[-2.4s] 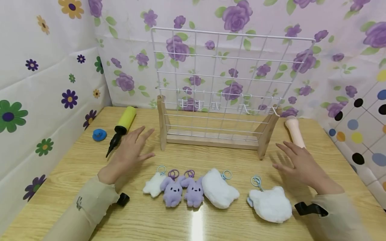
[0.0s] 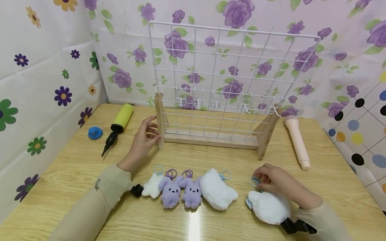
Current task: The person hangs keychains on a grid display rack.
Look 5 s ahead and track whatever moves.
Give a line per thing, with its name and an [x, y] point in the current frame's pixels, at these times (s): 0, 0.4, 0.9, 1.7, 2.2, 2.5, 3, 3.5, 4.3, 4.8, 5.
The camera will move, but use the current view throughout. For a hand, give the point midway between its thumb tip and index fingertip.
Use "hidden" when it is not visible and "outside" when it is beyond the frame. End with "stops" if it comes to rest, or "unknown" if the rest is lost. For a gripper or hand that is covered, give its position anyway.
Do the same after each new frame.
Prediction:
white plush keychain with blue ring: [269, 207] [269, 206] [268, 206] [268, 206] [270, 201] [271, 196] [268, 174] [269, 171] [266, 148] [268, 139] [267, 138]
right hand: [251, 180] [250, 180] [251, 179] [264, 176] [271, 173] [273, 169] [275, 159] [275, 152] [277, 131] [279, 119] [279, 116]

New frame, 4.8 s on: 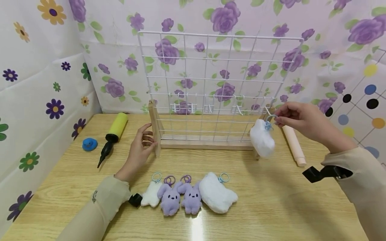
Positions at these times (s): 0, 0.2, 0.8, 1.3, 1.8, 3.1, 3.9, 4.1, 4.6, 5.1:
right hand: [272, 118] [271, 116] [269, 116] [269, 116] [272, 112] [251, 146] [230, 166] [227, 169] [222, 174] [221, 175]

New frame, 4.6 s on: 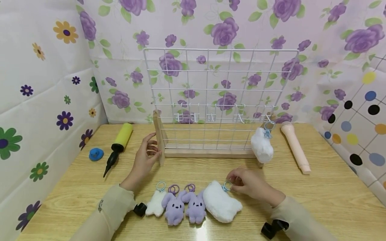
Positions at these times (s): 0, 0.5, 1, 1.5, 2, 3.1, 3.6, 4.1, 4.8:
white plush keychain with blue ring: [221, 202] [221, 202] [222, 202] [221, 202] [222, 203] [240, 191] [242, 179] [244, 165] [243, 150]
right hand: [226, 182] [225, 184] [226, 185] [227, 184] [231, 181] [243, 170] [247, 158] [248, 144] [246, 127]

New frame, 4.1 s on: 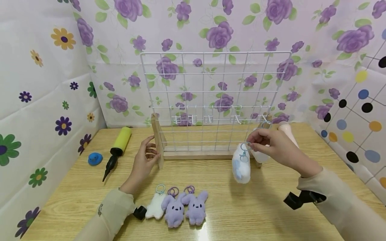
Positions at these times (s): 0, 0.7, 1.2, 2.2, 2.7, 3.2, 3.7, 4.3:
white plush keychain with blue ring: [241, 165] [240, 150] [238, 145] [236, 144] stops
right hand: [245, 144] [243, 128] [241, 124] [238, 124] [241, 121] [243, 124] [240, 137] [231, 153]

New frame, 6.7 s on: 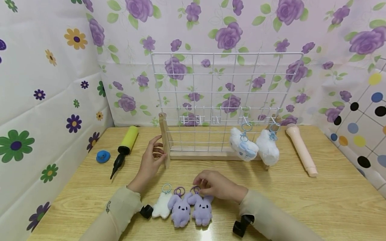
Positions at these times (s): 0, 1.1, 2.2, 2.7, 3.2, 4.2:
purple bunny plush keychain: [203, 210] [203, 210] [202, 210] [203, 210] [201, 210] [198, 194]
right hand: [193, 187] [193, 189] [194, 188] [195, 186] [196, 183] [197, 172]

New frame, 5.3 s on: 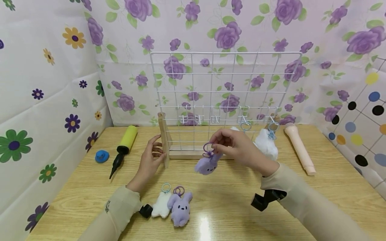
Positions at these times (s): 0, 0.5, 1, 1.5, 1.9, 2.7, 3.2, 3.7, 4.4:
purple bunny plush keychain: [207, 164] [215, 151] [218, 143] [216, 143] [216, 142] [214, 140] stops
right hand: [209, 144] [217, 131] [218, 124] [217, 123] [216, 123] [218, 120] [217, 128] [211, 141] [192, 169]

